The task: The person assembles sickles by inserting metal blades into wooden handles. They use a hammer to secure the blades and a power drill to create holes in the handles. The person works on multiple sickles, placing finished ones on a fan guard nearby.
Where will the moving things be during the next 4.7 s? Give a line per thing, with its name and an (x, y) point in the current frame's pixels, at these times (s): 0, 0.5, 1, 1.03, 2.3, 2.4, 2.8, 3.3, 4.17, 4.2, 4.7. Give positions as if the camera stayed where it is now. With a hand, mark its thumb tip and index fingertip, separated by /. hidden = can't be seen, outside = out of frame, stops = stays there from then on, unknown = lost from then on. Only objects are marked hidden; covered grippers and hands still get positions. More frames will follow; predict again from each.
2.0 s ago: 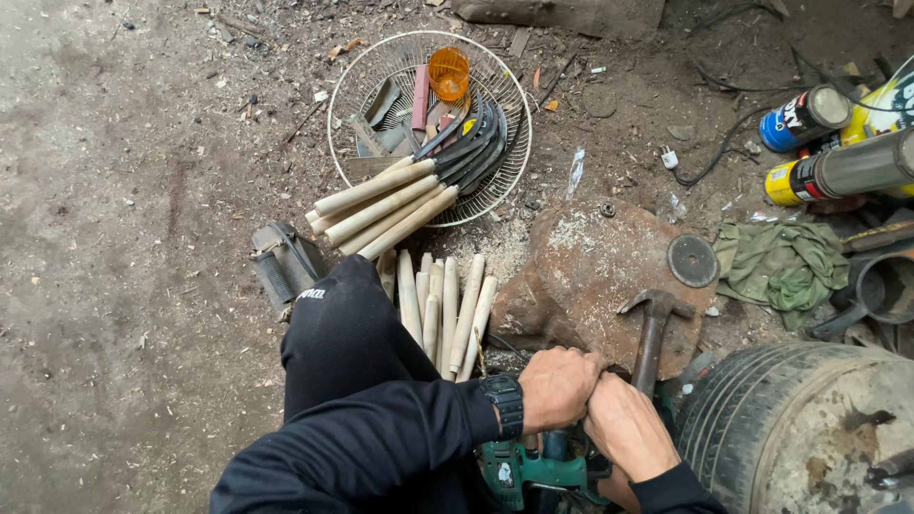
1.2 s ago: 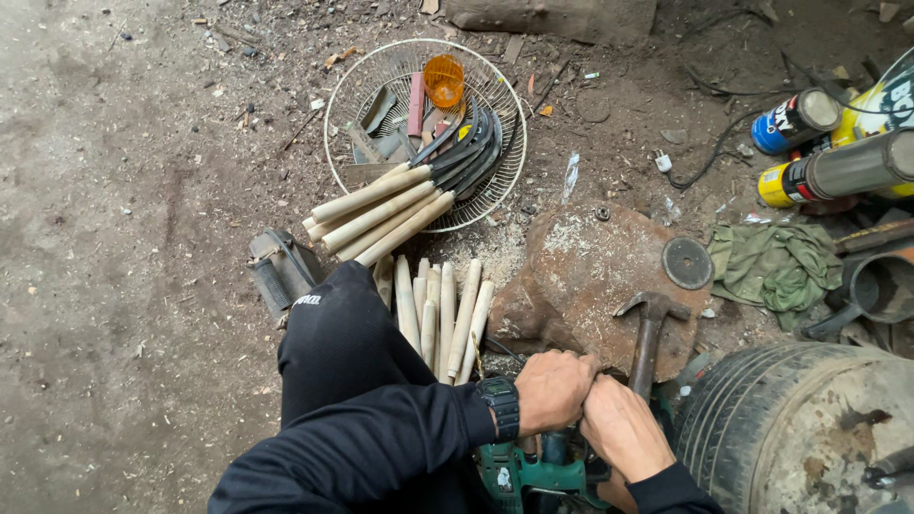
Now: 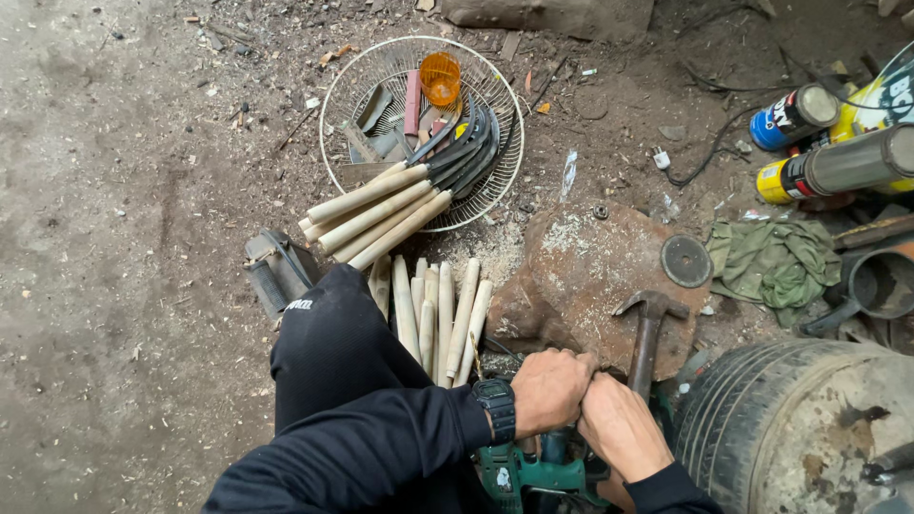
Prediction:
bundle of curved sickle blades: hidden hidden hidden hidden outside outside outside outside outside outside (738, 314)
left hand: (574, 393)/(581, 372) (576, 392)/(580, 373) (572, 395)/(581, 371) (571, 395)/(580, 371) (552, 387)/(578, 362) (552, 392)/(575, 363) (545, 389)/(559, 362) (552, 385)/(560, 362) (647, 307)/(683, 242) (648, 310)/(687, 239) (610, 315)/(600, 311)
right hand: (587, 408)/(592, 400) (588, 410)/(590, 401) (588, 405)/(589, 395) (588, 405)/(589, 395) (567, 409)/(579, 410) (608, 419)/(611, 420) (865, 462)/(880, 465) (870, 482)/(862, 492) (791, 347)/(747, 362) (753, 342)/(711, 362) (728, 289)/(674, 318)

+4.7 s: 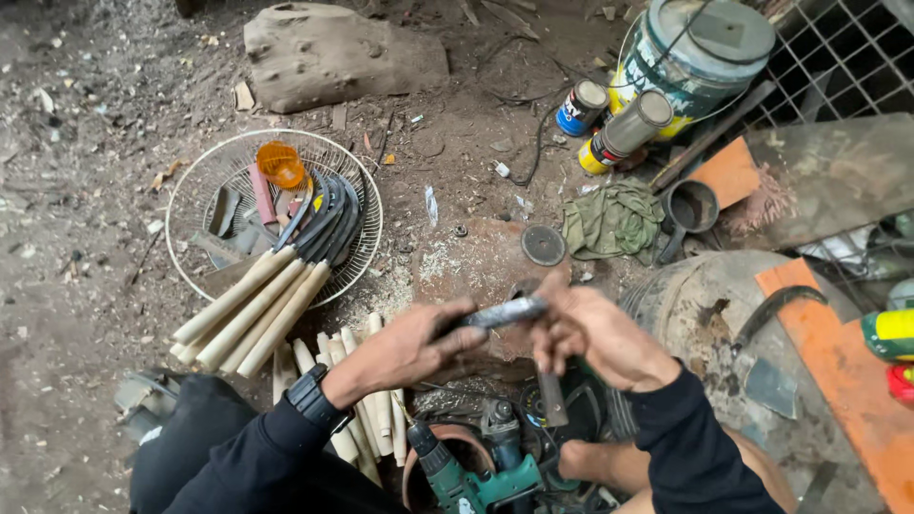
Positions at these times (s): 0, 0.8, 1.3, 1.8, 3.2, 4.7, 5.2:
bundle of curved sickle blades: (493, 316) (517, 317) (525, 315) (524, 299) (469, 285) (443, 292) (433, 287)
clear plastic wrap strip: hidden (530, 311) (554, 299) (573, 283) (615, 290) hidden hidden
left hand: (482, 339)/(476, 337) (487, 333)/(479, 350) (488, 334)/(476, 351) (478, 323)/(476, 348) (446, 308)/(451, 332) (435, 284)/(452, 278) (461, 305)/(475, 309)
right hand: (555, 285)/(531, 321) (559, 306)/(551, 312) (572, 295)/(564, 301) (612, 280)/(603, 287) (737, 252)/(727, 257) (478, 369)/(455, 342) (512, 329)/(507, 323)

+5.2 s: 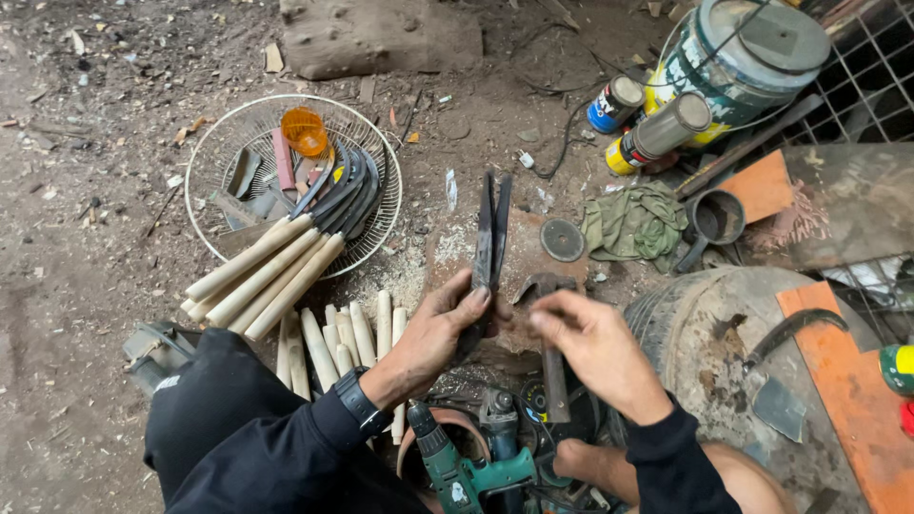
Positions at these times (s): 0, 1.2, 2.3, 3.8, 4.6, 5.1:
bundle of curved sickle blades: (484, 271) (534, 337) (457, 271) (482, 307) (462, 315) (432, 283)
clear plastic wrap strip: hidden hidden hidden (535, 272) (528, 287) (561, 286)
left hand: (485, 293)/(498, 298) (524, 394)/(529, 342) (477, 284)/(472, 263) (498, 301)/(501, 300) (477, 281)/(478, 276) (448, 258)/(445, 280)
right hand: (534, 320)/(529, 314) (556, 305)/(550, 305) (523, 337)/(542, 147) (553, 275)/(542, 277) (562, 286)/(553, 288) (632, 260)/(621, 262)

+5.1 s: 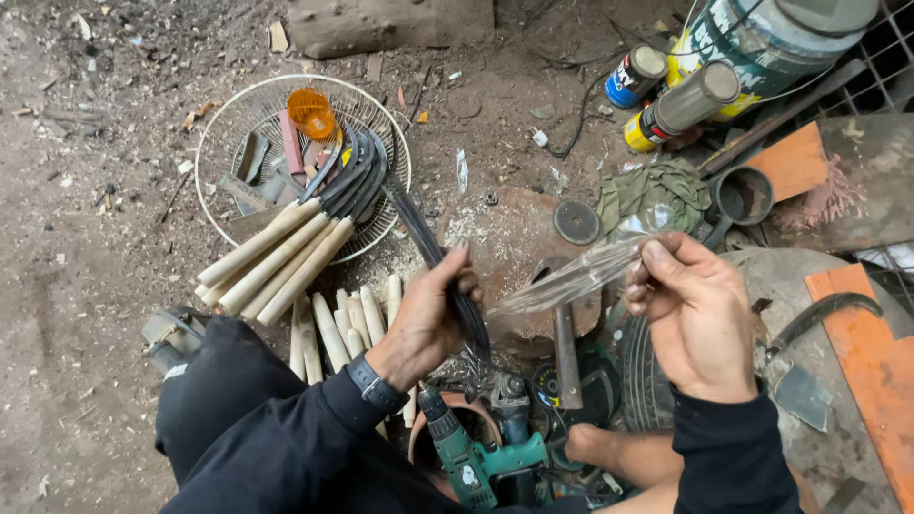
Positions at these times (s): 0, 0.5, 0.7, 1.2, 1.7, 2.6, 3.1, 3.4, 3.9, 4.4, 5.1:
bundle of curved sickle blades: (446, 271) (399, 245) (404, 250) (404, 241) (403, 241) (494, 268) (474, 348) (500, 351) (703, 339) (706, 349) (723, 367)
clear plastic wrap strip: (578, 276) (523, 343) (513, 393) (589, 324) hidden hidden hidden hidden hidden hidden hidden
left hand: (461, 246)/(459, 268) (393, 198)/(429, 222) (402, 195)/(433, 225) (397, 183)/(435, 215) (387, 177)/(430, 207) (508, 293)/(490, 308) (502, 398)/(506, 358) (520, 428)/(554, 361) (508, 366)/(520, 325) (480, 376)/(506, 335) (478, 336)/(496, 314)
right hand: (657, 248)/(645, 251) (571, 364)/(567, 356) (545, 466)/(536, 459) (691, 323)/(698, 318) (544, 358)/(547, 283) (572, 318)/(585, 258) (525, 404)/(541, 370) (530, 419)/(549, 415) (686, 393)/(699, 398) (683, 407)/(714, 409) (627, 389)/(624, 383)

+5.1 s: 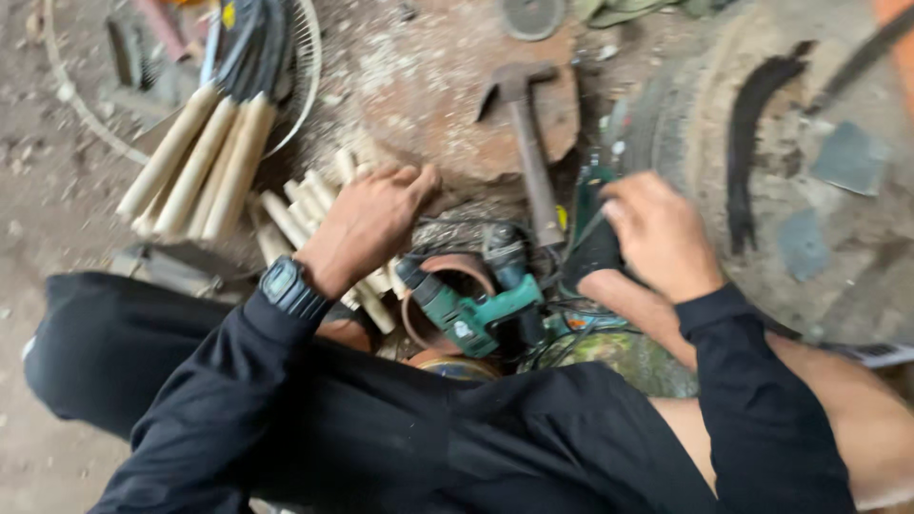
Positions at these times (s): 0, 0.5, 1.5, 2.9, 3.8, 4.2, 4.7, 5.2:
green cordless drill: (463, 314) (464, 317) (501, 275) (514, 280) stops
pale wooden handle: hidden hidden hidden (348, 218) (302, 121) (311, 136) (306, 146) (298, 159)
small metal ferrule ring: hidden hidden hidden hidden (477, 204) (485, 200) (499, 199) (501, 201)
left hand: (418, 203)/(432, 169) (349, 211)/(338, 193) (383, 268)/(375, 251) (367, 236)/(359, 219) (396, 167)/(400, 135) (399, 173)/(404, 148) (408, 186)/(396, 151) (418, 201)/(395, 164)
right hand: (616, 209)/(612, 202) (521, 316)/(519, 310) (520, 277)/(507, 244) (451, 287)/(454, 284) (478, 223)/(481, 197) (487, 219)/(492, 187) (494, 218)/(497, 183) (497, 215)/(495, 186)

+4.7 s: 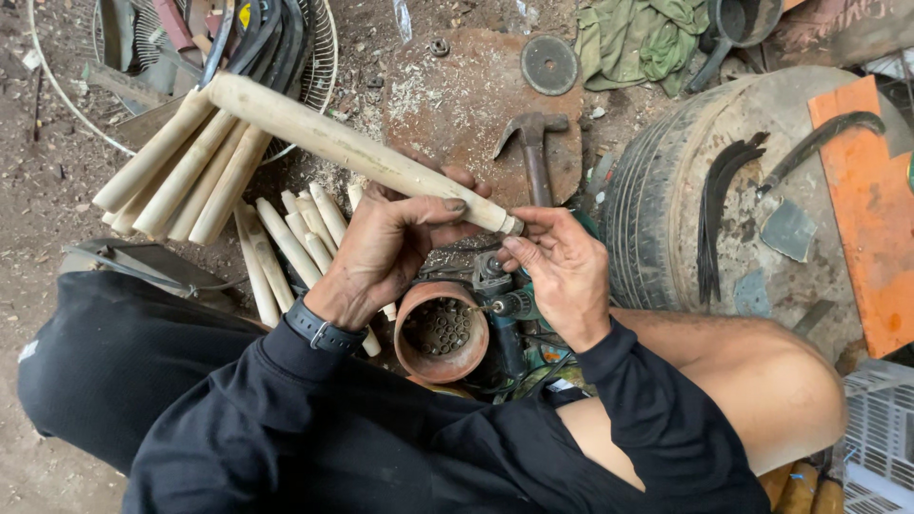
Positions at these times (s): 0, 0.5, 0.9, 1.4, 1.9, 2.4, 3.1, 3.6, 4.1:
pale wooden handle: (364, 154) (356, 165) (356, 168) (392, 168) (391, 165) (395, 225) (428, 236) (409, 247) (402, 257)
small metal ferrule ring: (516, 227) (516, 229) (517, 223) (526, 219) (526, 220) (542, 195) (544, 180) (537, 201) (525, 214)
left hand: (453, 204)/(443, 171) (462, 218)/(441, 183) (467, 216)/(438, 181) (453, 194)/(458, 181) (454, 189)/(440, 167) (421, 149)/(446, 129) (484, 230)/(488, 185) (489, 234)/(486, 198) (489, 242)/(483, 214)
right hand: (510, 243)/(515, 213) (511, 241)/(510, 215) (512, 234)/(506, 212) (509, 230)/(518, 199) (514, 229)/(525, 199) (536, 203)/(538, 174) (549, 197)/(552, 162) (538, 215)/(535, 188) (526, 216)/(517, 196)

